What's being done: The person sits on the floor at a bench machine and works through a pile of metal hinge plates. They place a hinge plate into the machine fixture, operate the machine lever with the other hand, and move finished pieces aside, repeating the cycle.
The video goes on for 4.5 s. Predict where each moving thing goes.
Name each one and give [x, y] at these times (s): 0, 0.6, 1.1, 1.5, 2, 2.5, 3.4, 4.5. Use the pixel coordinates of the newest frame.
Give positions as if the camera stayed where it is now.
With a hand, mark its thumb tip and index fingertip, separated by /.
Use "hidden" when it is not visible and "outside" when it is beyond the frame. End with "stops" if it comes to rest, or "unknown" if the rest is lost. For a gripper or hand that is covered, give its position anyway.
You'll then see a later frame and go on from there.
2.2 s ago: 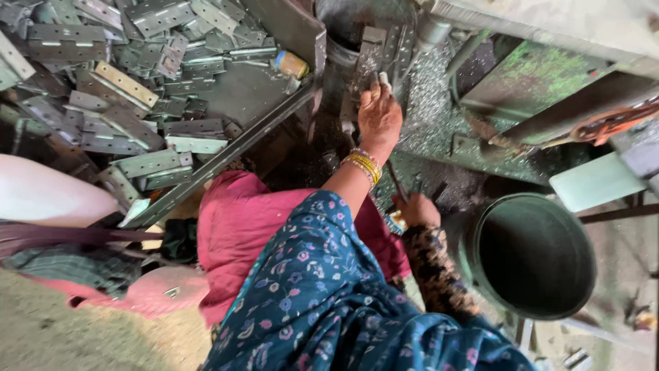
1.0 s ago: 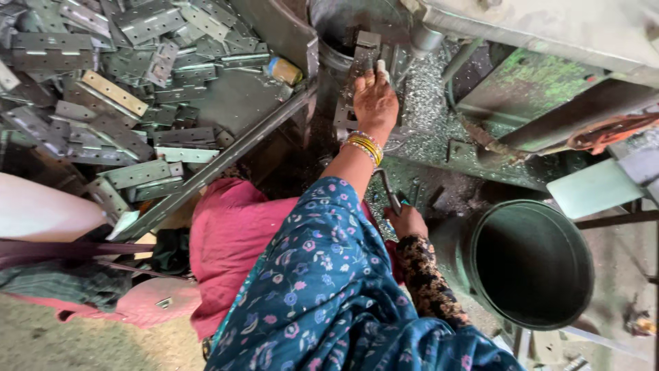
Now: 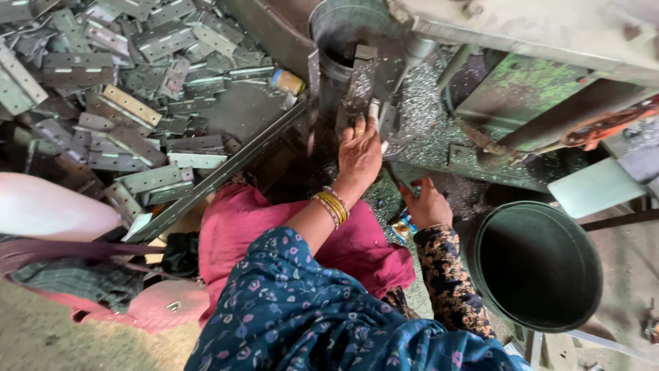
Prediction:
bent metal machine lever: [394, 177] [398, 189] [400, 184] [402, 178] [394, 192] [394, 199] [400, 183] [396, 180]
dark steel hinge: [379, 115] [384, 101] [385, 98] [383, 90] [384, 83] [391, 74] hidden hidden
pale steel hinge: [197, 160] [197, 160] [197, 160] [197, 160] [197, 160] [197, 160] [201, 157] [386, 85]
left hand: [383, 138]/[374, 124] [384, 121]/[380, 114] [381, 117]/[378, 107] [380, 116]/[381, 103] [384, 105]/[379, 94] [388, 94]/[382, 85] [193, 149]/[197, 142] [384, 141]/[376, 126]
right hand: [401, 188]/[416, 183] [392, 207]/[406, 211] [394, 205]/[411, 209] [398, 199]/[413, 203] [394, 208]/[409, 213] [391, 213]/[404, 216] [399, 198]/[415, 203] [394, 195]/[414, 201]

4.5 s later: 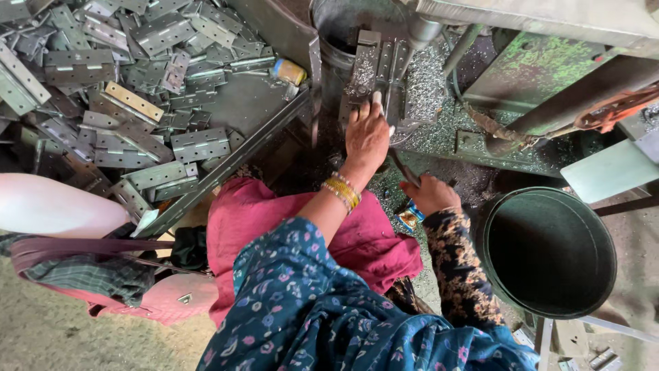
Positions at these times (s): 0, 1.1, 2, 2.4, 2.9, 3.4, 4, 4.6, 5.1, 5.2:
bent metal machine lever: [403, 168] [400, 185] [405, 172] [406, 173] [400, 183] [402, 180] [404, 185] [404, 178] [423, 189] [423, 189]
pale steel hinge: [390, 70] [389, 69] [390, 119] [391, 93] [388, 89] [391, 69] [394, 59] hidden hidden hidden
grey steel hinge: [200, 144] [200, 144] [200, 144] [200, 144] [200, 144] [200, 144] [200, 144] [200, 148] [355, 132] [367, 150]
left hand: [389, 128]/[381, 113] [391, 91]/[386, 79] [381, 128]/[385, 113] [400, 108]/[394, 99] [396, 109]/[387, 100] [393, 97]/[389, 96] [395, 84]/[389, 82] [219, 139]/[219, 124] [343, 136]/[341, 111] [362, 149]/[365, 127]
right hand: [401, 183]/[421, 188] [401, 198]/[412, 201] [403, 189]/[420, 192] [403, 190]/[421, 194] [396, 200]/[406, 207] [403, 200]/[415, 204] [403, 198]/[421, 203] [403, 200]/[418, 199] [371, 159]/[375, 143] [376, 163]/[380, 148]

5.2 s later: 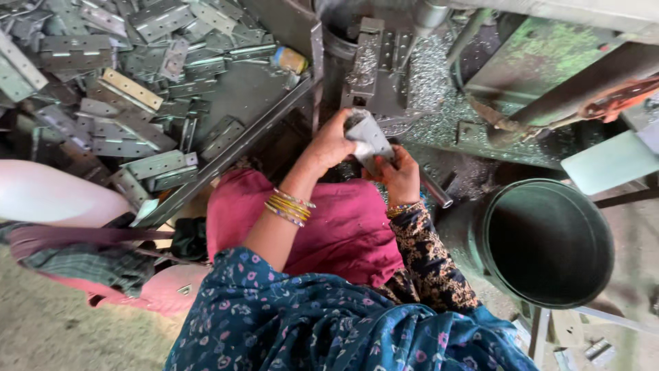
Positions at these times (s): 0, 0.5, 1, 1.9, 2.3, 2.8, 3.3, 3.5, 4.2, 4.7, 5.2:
bent metal machine lever: [428, 183] [407, 160] [403, 170] [409, 161] [407, 169] [408, 165] [409, 161] [403, 176] [411, 164] [405, 177] [409, 170]
grey steel hinge: [370, 140] [393, 55] [395, 46] [394, 54] [392, 51] [409, 70] [393, 82] [390, 78] [392, 59] [396, 49] hidden
left hand: [363, 140]/[366, 117] [397, 121]/[392, 104] [392, 99]/[389, 93] [392, 81]/[389, 66] [394, 82]/[389, 71] [413, 81]/[413, 74] [395, 108]/[388, 100] [396, 104]/[389, 97] [395, 84]/[389, 79] [398, 74]/[391, 66] [268, 81]/[264, 69]
right hand: [377, 154]/[381, 139] [410, 178]/[423, 172] [407, 187]/[421, 190] [408, 189]/[421, 191] [407, 189]/[420, 192] [405, 180]/[422, 182] [408, 182]/[427, 182] [398, 193]/[410, 191] [407, 187]/[425, 195] [408, 189]/[422, 192] [409, 192]/[425, 193]

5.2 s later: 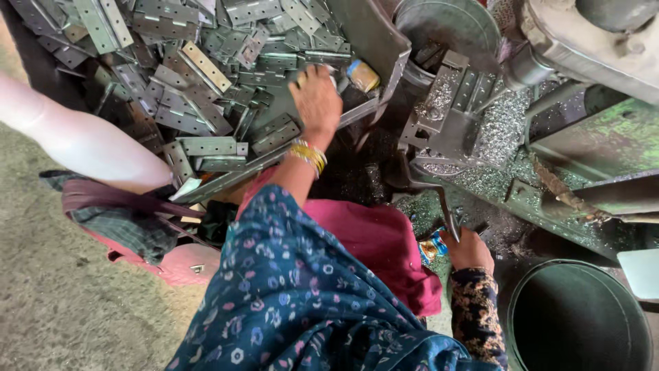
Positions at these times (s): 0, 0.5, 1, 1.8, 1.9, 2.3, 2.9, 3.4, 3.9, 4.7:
grey steel hinge: [326, 59] [322, 75] [336, 88] [470, 99] [470, 98] [474, 89] [468, 98] [474, 91] [456, 143] [461, 119]
left hand: [332, 87]/[332, 73] [315, 94]/[325, 84] [319, 90]/[329, 81] [453, 164]/[453, 145] [453, 158]/[446, 137] [456, 141]/[447, 116] [455, 125]/[452, 110] [459, 118]/[458, 101] [437, 157]/[444, 141] [456, 143]/[448, 131]
right hand: [440, 232]/[456, 238] [444, 233]/[457, 239] [443, 231]/[456, 238] [436, 223]/[452, 231] [439, 218]/[456, 227] [428, 231]/[441, 238] [435, 228]/[447, 235] [436, 230]/[445, 237] [439, 223]/[455, 230] [438, 223]/[454, 233]

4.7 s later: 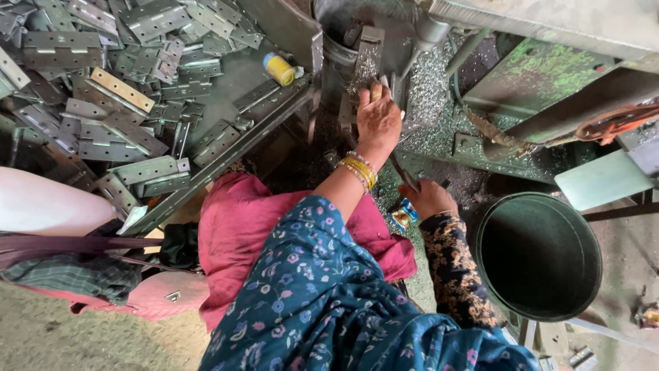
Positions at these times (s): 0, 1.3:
bent metal machine lever: [403, 172] [403, 190]
grey steel hinge: [392, 89] [397, 57]
left hand: [395, 113]/[385, 103] [395, 80]/[389, 70]

